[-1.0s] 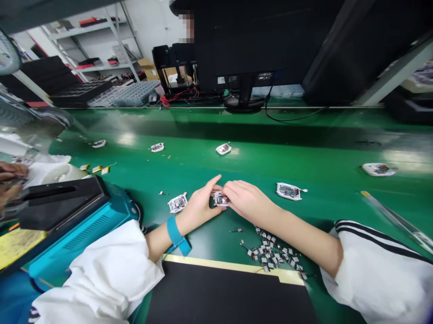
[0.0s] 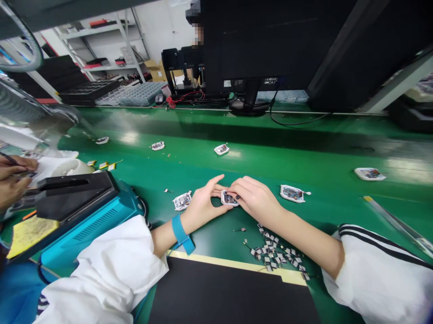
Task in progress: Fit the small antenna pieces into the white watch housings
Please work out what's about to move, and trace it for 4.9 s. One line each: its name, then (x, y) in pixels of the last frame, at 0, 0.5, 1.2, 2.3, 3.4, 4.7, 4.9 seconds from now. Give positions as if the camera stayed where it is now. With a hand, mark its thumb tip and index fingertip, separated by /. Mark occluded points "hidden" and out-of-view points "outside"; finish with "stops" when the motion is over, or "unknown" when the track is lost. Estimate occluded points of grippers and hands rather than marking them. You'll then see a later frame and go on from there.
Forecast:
white watch housing: (229, 198) (226, 197) (224, 198) hidden (204, 160) stops
white watch housing: (221, 149) (221, 149) (221, 149) (251, 189) (245, 197) (248, 201) (251, 203)
black pressing stick: hidden hidden hidden hidden (255, 193) (250, 201) (251, 201)
small antenna piece: (242, 229) (242, 229) (242, 229) (242, 229) (217, 220) (237, 203) (238, 203)
left hand: (232, 209)/(225, 176) (231, 206)/(223, 181) (232, 208)/(223, 182) (223, 170)/(230, 167) (216, 226)/(220, 224) (239, 207)/(239, 208) (240, 208)/(239, 208)
right hand: (232, 193)/(229, 194) (231, 197)/(227, 198) (222, 194)/(225, 197) (255, 192)/(248, 182) (243, 204)/(238, 189) (240, 214)/(235, 200) (240, 215)/(236, 200)

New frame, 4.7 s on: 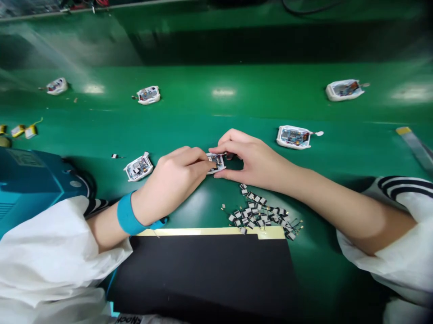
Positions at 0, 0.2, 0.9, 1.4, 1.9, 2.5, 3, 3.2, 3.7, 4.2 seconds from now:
white watch housing: (214, 163) (218, 164) (220, 167) (220, 167) (214, 166) (209, 167) (207, 170) (207, 170) (206, 170) (209, 175)
black pressing stick: (229, 157) (231, 156) (232, 155) (232, 156) (251, 144) (236, 155) (229, 160) (228, 163) (226, 161) (252, 142)
left hand: (212, 168)/(214, 169) (213, 170)/(214, 168) (216, 172)/(217, 168) (215, 173)/(218, 169) (214, 172)/(214, 170) (212, 171)/(216, 168) (211, 172)/(212, 169) (211, 171)/(211, 171) (210, 171)/(209, 171) (206, 172)/(220, 141)
right hand: (215, 176)/(209, 157) (215, 177)/(210, 157) (217, 177)/(211, 155) (218, 177)/(212, 157) (237, 152)/(228, 143) (227, 165)/(240, 163) (221, 165)/(241, 169) (222, 163)/(241, 173) (218, 164)/(241, 170) (240, 151)/(245, 150)

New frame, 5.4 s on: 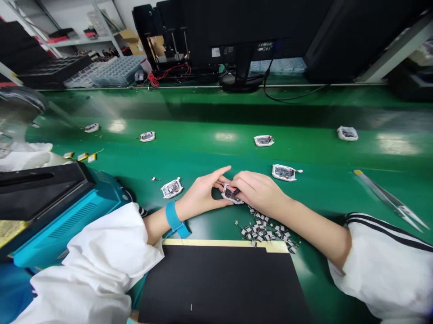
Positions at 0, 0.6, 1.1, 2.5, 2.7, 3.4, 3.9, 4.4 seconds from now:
white watch housing: (232, 193) (231, 189) (231, 187) (217, 140) (216, 138) (220, 143) stops
white watch housing: (264, 140) (264, 140) (264, 140) (245, 137) (240, 137) (245, 192) stops
left hand: (233, 204)/(235, 169) (234, 199)/(230, 168) (235, 199)/(230, 173) (219, 149)/(214, 136) (216, 151)/(221, 138) (296, 260)/(290, 259) (312, 265)/(320, 265) unknown
right hand: (233, 187)/(234, 190) (236, 179)/(231, 181) (231, 180)/(230, 180) (246, 143)/(239, 126) (243, 143)/(242, 134) (250, 199)/(247, 185) (251, 203)/(248, 182) (335, 250)/(330, 247)

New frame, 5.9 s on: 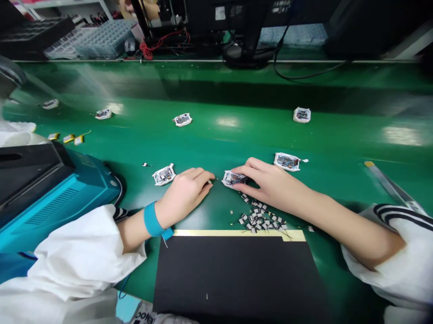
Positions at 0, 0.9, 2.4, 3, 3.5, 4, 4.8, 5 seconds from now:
white watch housing: (233, 179) (223, 176) (226, 178) stops
black pressing stick: (238, 178) (229, 174) stops
small antenna piece: (214, 180) (220, 176) (225, 177) stops
left hand: (214, 185)/(215, 181) (219, 183)/(221, 181) (221, 183)/(226, 181) (224, 185)/(221, 181) (223, 182)/(223, 178) (224, 183)/(230, 180) (221, 181)/(224, 178) (222, 182)/(224, 179)
right hand: (236, 187)/(232, 174) (222, 185)/(214, 170) (223, 187)/(219, 170) (224, 186)/(219, 171) stops

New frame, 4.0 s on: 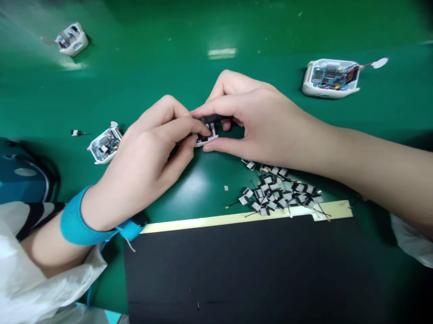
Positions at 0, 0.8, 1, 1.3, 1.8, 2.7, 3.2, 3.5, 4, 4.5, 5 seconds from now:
black pressing stick: (214, 119) (214, 119) (214, 119) (214, 119) (216, 118) (216, 118) (216, 119) (215, 119) (216, 118) (219, 112) (217, 103)
left hand: (200, 140)/(213, 133) (194, 139)/(202, 133) (195, 140)/(203, 134) (198, 141)/(203, 135) (202, 133)/(197, 134) (202, 133)/(194, 134) (202, 134)/(194, 135) (200, 133)/(195, 135) (200, 132)/(191, 136) (201, 132)/(192, 137) (196, 144)/(200, 142)
right hand: (203, 146)/(200, 128) (203, 148)/(196, 124) (204, 148)/(196, 127) (205, 148)/(196, 127) (206, 148)/(194, 127) (205, 148)/(193, 125) (205, 148)/(193, 127) (206, 147)/(194, 129) (205, 147)/(195, 130) (208, 128)/(197, 121) (216, 107)/(210, 114)

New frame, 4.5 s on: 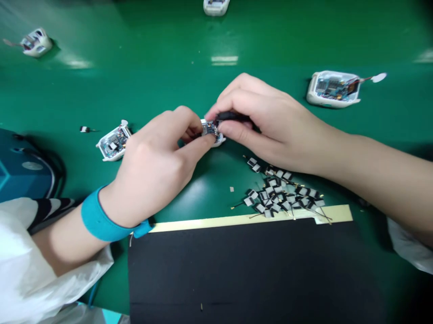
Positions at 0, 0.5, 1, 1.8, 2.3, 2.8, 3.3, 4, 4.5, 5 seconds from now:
white watch housing: (212, 132) (209, 130) (204, 130) (206, 133) (211, 146) (216, 155) (210, 146) (214, 154) (210, 143) (196, 144)
black pressing stick: (230, 116) (232, 108) (217, 126) (231, 93) (256, 120) hidden hidden hidden hidden hidden
left hand: (212, 134)/(202, 139) (206, 145)/(208, 143) (202, 140)/(197, 150) (202, 140)/(210, 139) (190, 149)/(209, 75) (218, 173)/(222, 132) (210, 164)/(217, 99) (217, 172)/(214, 102) (212, 164)/(200, 93) (213, 163)/(197, 108)
right hand: (219, 131)/(208, 124) (231, 112)/(224, 118) (214, 127)/(210, 134) (229, 92)/(235, 101) (230, 146)/(232, 141) (220, 156)/(222, 154) (222, 144)/(221, 145) (217, 138)/(209, 142) (210, 129)/(205, 133) (208, 144)/(206, 137)

